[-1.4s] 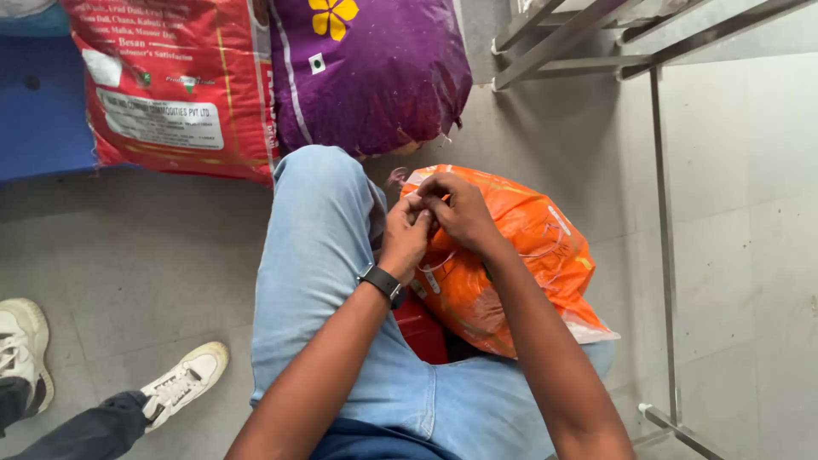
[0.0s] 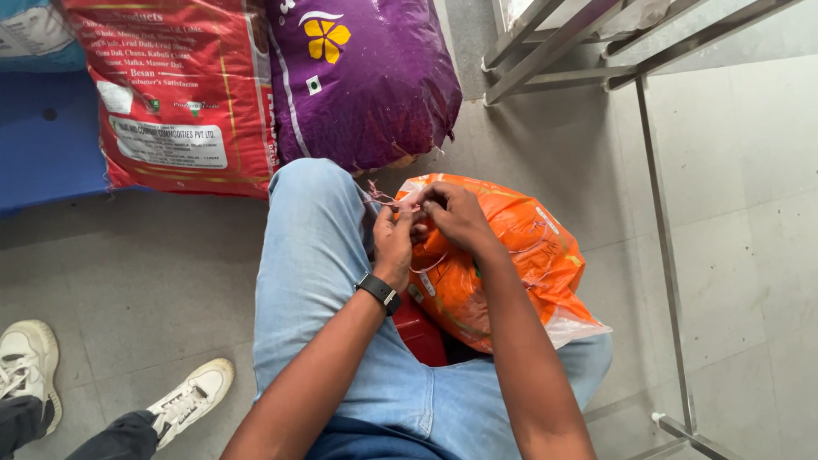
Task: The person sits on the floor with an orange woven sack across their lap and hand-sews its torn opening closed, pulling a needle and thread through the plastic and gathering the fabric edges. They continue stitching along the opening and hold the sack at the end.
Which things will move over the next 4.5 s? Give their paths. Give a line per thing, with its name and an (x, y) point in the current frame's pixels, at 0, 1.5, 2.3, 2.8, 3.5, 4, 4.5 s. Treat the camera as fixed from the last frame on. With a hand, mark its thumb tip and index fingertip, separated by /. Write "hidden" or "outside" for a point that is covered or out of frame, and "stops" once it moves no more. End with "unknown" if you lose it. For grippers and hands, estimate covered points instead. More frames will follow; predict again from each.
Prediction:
orange woven sack: (505, 259) (498, 258) (498, 260) (496, 260) (493, 253) (490, 251) (483, 251)
pink twine: (394, 204) (420, 200) (420, 200) (419, 207) (416, 221) (422, 206) (419, 211)
left hand: (406, 203)/(414, 206) (418, 214)/(421, 202) (420, 208)/(415, 209) (416, 215)/(406, 219) (408, 251)/(409, 243) (424, 231)/(422, 235) (416, 234)/(410, 237)
right hand: (428, 204)/(423, 200) (431, 206)/(425, 198) (430, 196)/(427, 191) (436, 194)/(431, 192) (440, 185)/(439, 181) stops

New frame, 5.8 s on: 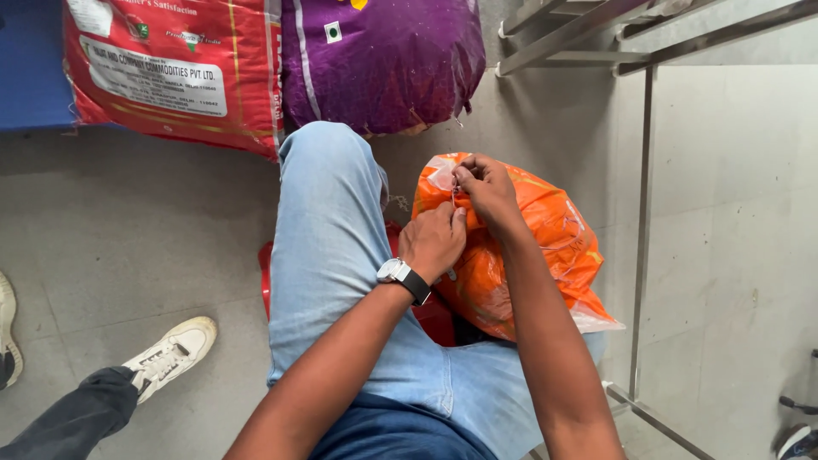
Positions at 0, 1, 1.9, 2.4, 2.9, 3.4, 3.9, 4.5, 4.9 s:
orange woven sack: (514, 243) (521, 246) (518, 237) (522, 236) (525, 242) (551, 270) (577, 273) (586, 272) (579, 266)
pink twine: (454, 197) (454, 189) (452, 193) (456, 194) (459, 199) (549, 257) (549, 257) (543, 253) (539, 247)
left hand: (461, 208)/(452, 220) (447, 190)/(439, 224) (440, 194)/(443, 204) (446, 192)/(443, 206) (447, 197)/(448, 208) (512, 267)/(488, 220) (582, 343)/(601, 325) (577, 358)/(615, 314) (574, 354)/(595, 314)
right hand: (459, 169)/(457, 174) (466, 167)/(463, 166) (467, 162)/(467, 166) (469, 164)/(470, 164) (471, 168)/(472, 170) (603, 328)/(616, 323) (623, 347)/(621, 345) (634, 319)/(640, 322) (633, 318)/(637, 321)

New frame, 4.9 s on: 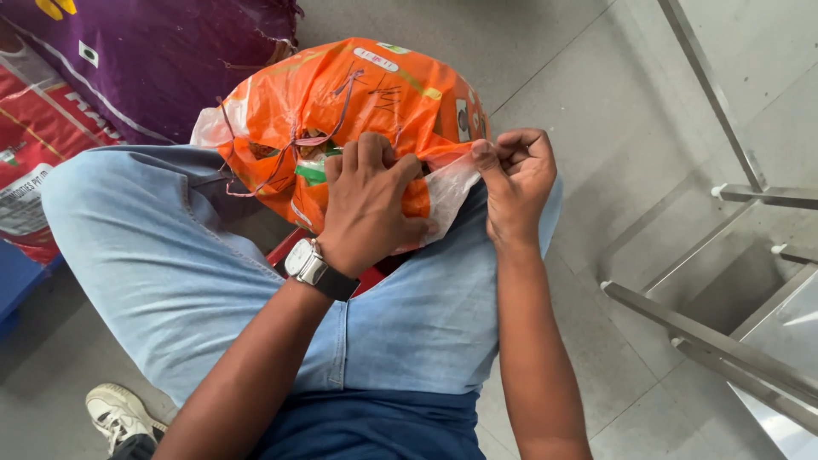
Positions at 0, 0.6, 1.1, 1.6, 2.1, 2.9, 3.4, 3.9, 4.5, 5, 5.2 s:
orange woven sack: (350, 130) (326, 161) (295, 167) (298, 161) (286, 161) (276, 171) (302, 163) (309, 165) (303, 167) (308, 165) (311, 167)
pink twine: (294, 143) (279, 163) (259, 165) (251, 162) (273, 153) (267, 165) (296, 153) (252, 166) (221, 208) (246, 190) (251, 191)
left hand: (429, 234)/(418, 173) (219, 200)/(176, 165) (224, 215)/(240, 228) (175, 186)/(204, 213) (281, 173)/(255, 148) (290, 198)/(256, 182) (234, 170)/(240, 170) (155, 242)/(171, 256) (339, 193)/(326, 163) (370, 209)/(378, 188) (371, 193)/(369, 182)
right hand: (478, 144)/(504, 139) (459, 152)/(479, 161) (312, 157)/(308, 123) (317, 163)/(327, 132) (322, 169)/(334, 169) (359, 175)/(375, 212) (383, 161)/(396, 191) (414, 162)/(425, 197) (426, 190)/(435, 194) (401, 201)/(421, 200) (428, 196)/(459, 171)

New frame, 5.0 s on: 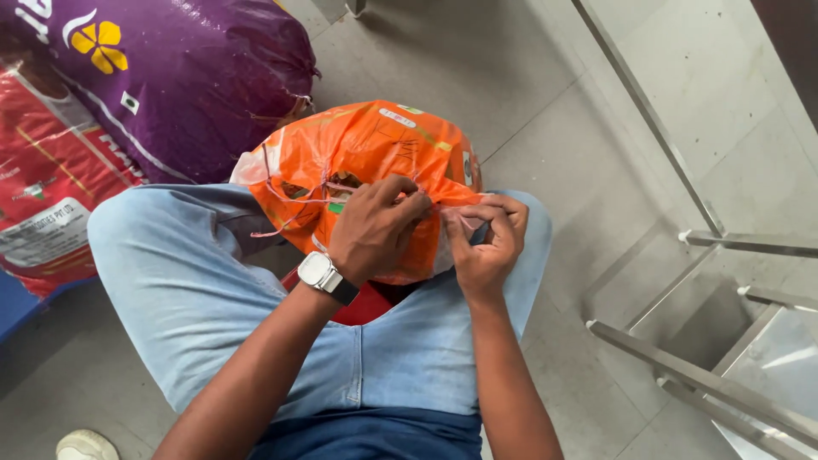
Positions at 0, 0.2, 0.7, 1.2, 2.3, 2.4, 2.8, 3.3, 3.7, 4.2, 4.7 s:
pink twine: (313, 198) (319, 199) (323, 198) (323, 201) (323, 209) (323, 212) (323, 215) (322, 226) (347, 203) (333, 208) (333, 209)
left hand: (418, 219)/(427, 200) (421, 204)/(420, 194) (434, 196)/(441, 185) (439, 203)/(453, 190) (429, 213)/(433, 193) (419, 220)/(426, 203) (416, 220)/(423, 206) (411, 230)/(411, 218) (418, 236)/(383, 222) (405, 210)/(398, 200) (414, 219)/(399, 202)
right hand: (445, 213)/(463, 213) (470, 210)/(497, 189) (459, 214)/(469, 218) (444, 217)/(471, 228) (435, 247)/(461, 248) (422, 249)/(446, 247) (412, 254)/(443, 237) (420, 230)/(419, 210) (437, 232)/(442, 222) (421, 250)/(423, 245) (429, 260)/(419, 243)

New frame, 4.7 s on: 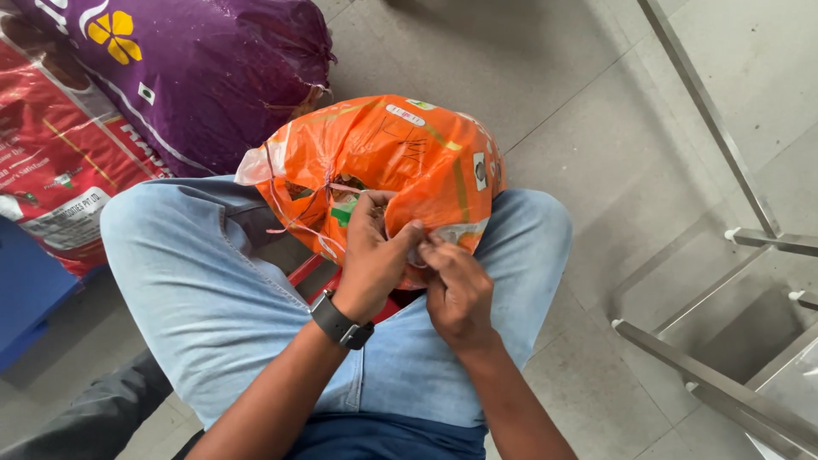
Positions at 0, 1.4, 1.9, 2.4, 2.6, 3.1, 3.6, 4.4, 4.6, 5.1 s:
orange woven sack: (378, 183) (363, 168) (362, 165) (358, 165) stops
pink twine: (332, 211) (328, 198) (331, 194) stops
left hand: (419, 220)/(404, 201) (427, 202)/(412, 180) (426, 198)/(416, 178) (425, 197)/(417, 179) (424, 198)/(415, 178) (424, 198)/(411, 176) (424, 196)/(413, 177) (424, 194)/(412, 173) (420, 198)/(410, 172) (397, 201)/(410, 173)
right hand: (436, 263)/(424, 246) (455, 205)/(454, 199) (456, 204)/(462, 198) (453, 202)/(460, 195) (455, 200)/(459, 194) (447, 197)/(455, 192) (451, 197)/(456, 191) (449, 194)/(455, 191) stops

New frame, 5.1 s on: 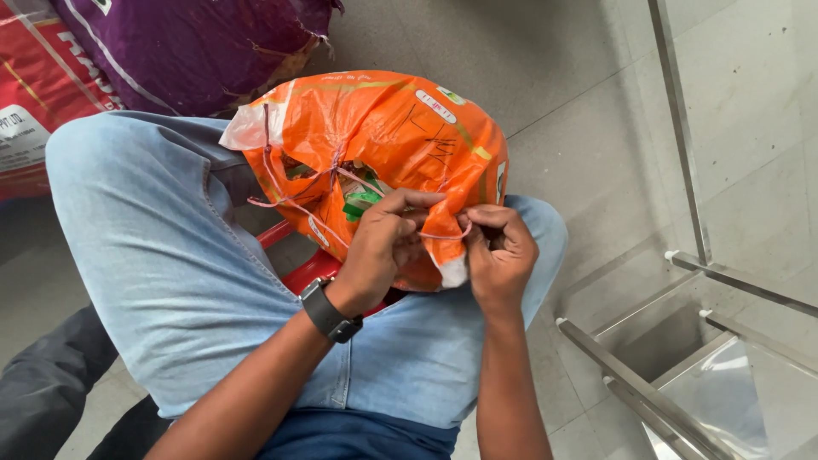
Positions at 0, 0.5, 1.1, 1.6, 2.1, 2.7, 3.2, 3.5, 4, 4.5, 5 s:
pink twine: (343, 194) (342, 191) (343, 190) (342, 189) (339, 189) (336, 190) (335, 190) (337, 191) (339, 190) (357, 190) (370, 206)
left hand: (419, 225)/(439, 197) (448, 222)/(444, 206) (454, 221)/(445, 204) (452, 220)/(443, 202) (437, 227)/(435, 197) (436, 219)/(428, 196) (440, 223)/(440, 192) (450, 207)/(442, 192) (449, 211)/(441, 195) (443, 239)/(423, 195) (435, 282)/(395, 228)
right hand: (469, 221)/(475, 218) (478, 221)/(474, 217) (479, 227)/(469, 220) (470, 214)/(470, 206) (465, 223)/(459, 217) (447, 225)/(459, 202) (469, 224)/(495, 212) (473, 225)/(497, 217) (474, 224)/(492, 214) (482, 265)/(501, 259) (397, 327)/(414, 331)

